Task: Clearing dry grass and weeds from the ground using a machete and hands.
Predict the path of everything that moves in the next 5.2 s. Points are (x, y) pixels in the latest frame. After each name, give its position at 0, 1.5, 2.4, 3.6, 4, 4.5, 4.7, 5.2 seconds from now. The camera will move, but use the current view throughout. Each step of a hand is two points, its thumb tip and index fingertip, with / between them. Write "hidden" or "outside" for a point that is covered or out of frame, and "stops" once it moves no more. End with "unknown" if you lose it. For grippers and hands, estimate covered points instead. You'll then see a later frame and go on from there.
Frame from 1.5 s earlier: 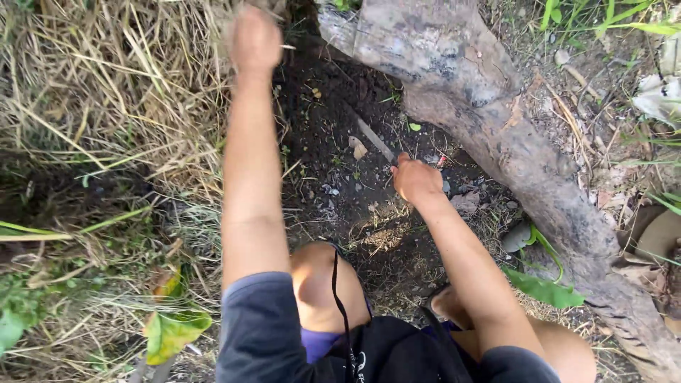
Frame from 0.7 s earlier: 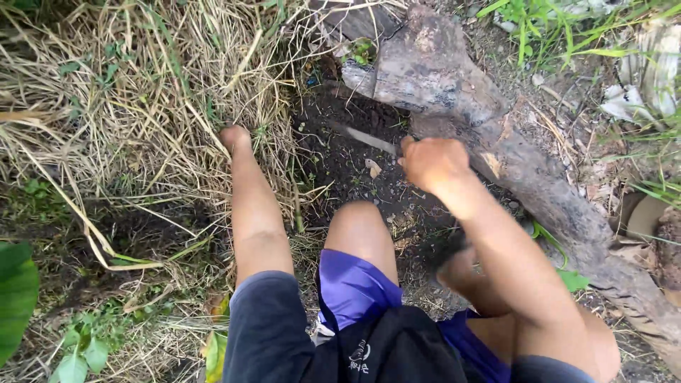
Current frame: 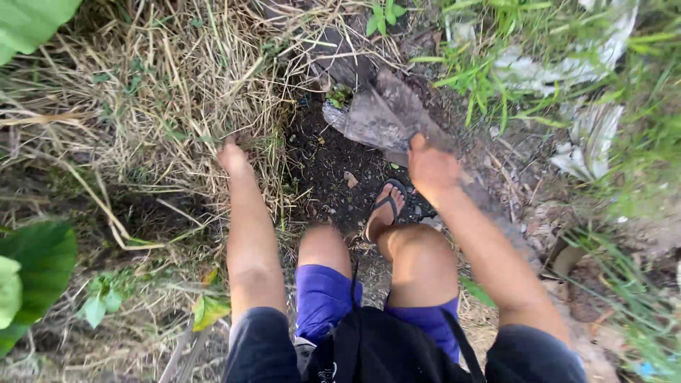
machete: (396, 120) (433, 53) (408, 66) (420, 59) (420, 52) (421, 56) (420, 33) outside
left hand: (233, 136)/(225, 141) (306, 32)/(301, 25) outside outside outside outside outside outside
right hand: (409, 151)/(421, 149) (436, 82)/(440, 80) (414, 96)/(425, 85) (419, 95)/(431, 90) (421, 88)/(432, 85) (422, 91)/(435, 83) (426, 78)/(439, 67) outside

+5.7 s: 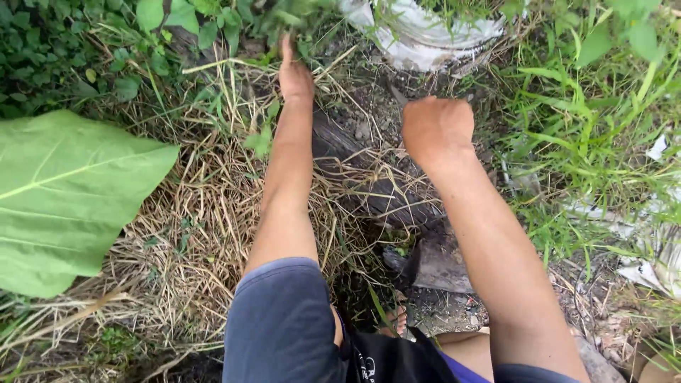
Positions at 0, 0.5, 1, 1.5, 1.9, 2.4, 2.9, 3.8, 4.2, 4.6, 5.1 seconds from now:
machete: (402, 100) (393, 99) (387, 124) (355, 116) (343, 101) (311, 89) (323, 112) (336, 124) (323, 108) stops
bunch of dry stalks and leafy weeds: (279, 70) (275, 94) (180, 77) (281, 53) (270, 39) (284, 33) (300, 50) (300, 64) (264, 17) (266, 24) (262, 18)
left hand: (303, 79)/(296, 56) (300, 96)/(302, 96) (186, 53)/(196, 63) (282, 64)/(287, 67) (283, 44)/(282, 41) (297, 38)/(294, 34) (324, 48)/(321, 49) (312, 88)/(311, 91) (267, 28)/outside (267, 26)/(259, 17) (279, 23)/(280, 29)
right hand: (420, 122)/(420, 127) (409, 117)/(414, 121) (419, 153)/(424, 131) (377, 128)/(372, 114) (362, 111)/(356, 103) (323, 114)/(324, 92) (334, 143)/(337, 117) (335, 149)/(341, 125) stops

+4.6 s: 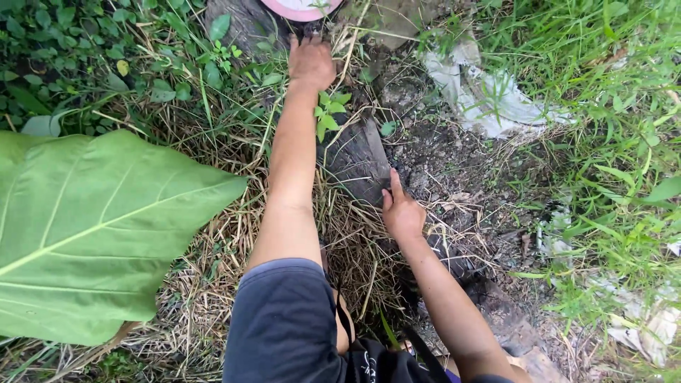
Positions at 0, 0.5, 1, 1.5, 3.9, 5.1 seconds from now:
machete: (378, 150) (378, 152) (378, 154) (378, 153) (377, 162) (375, 167)
bunch of dry stalks and leafy weeds: (335, 55) (340, 53) (272, 116) (208, 289) (179, 373) (179, 373)
left hand: (332, 54)/(323, 41) (350, 58)/(349, 64) (286, 113)/(271, 119) (200, 281)/(187, 279) unknown
right hand: (385, 192)/(395, 168) (385, 191)/(395, 168) (382, 188)/(392, 165) (380, 195)/(395, 167) (383, 207)/(396, 177) (385, 211)/(397, 181)

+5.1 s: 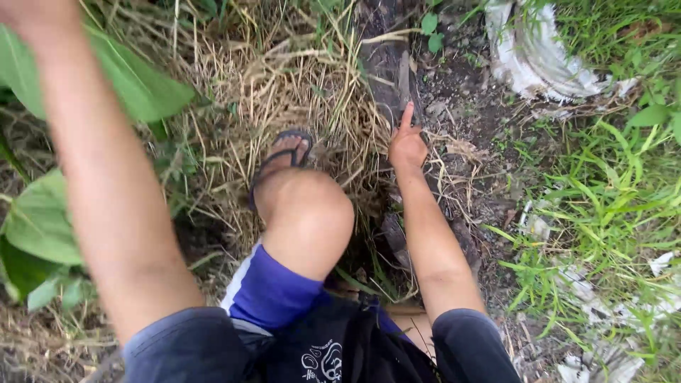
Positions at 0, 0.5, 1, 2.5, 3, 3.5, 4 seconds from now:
machete: (404, 82) (410, 87) (368, 88) (341, 39) (340, 44) stops
tuft of green grass: hidden hidden outside outside outside (304, 18) (297, 31)
right hand: (396, 131)/(418, 104) (398, 134)/(422, 111) (371, 126)/(385, 106) (356, 56)/(368, 59) (355, 60)/(371, 59) (356, 55)/(372, 58) (358, 59)/(377, 62)

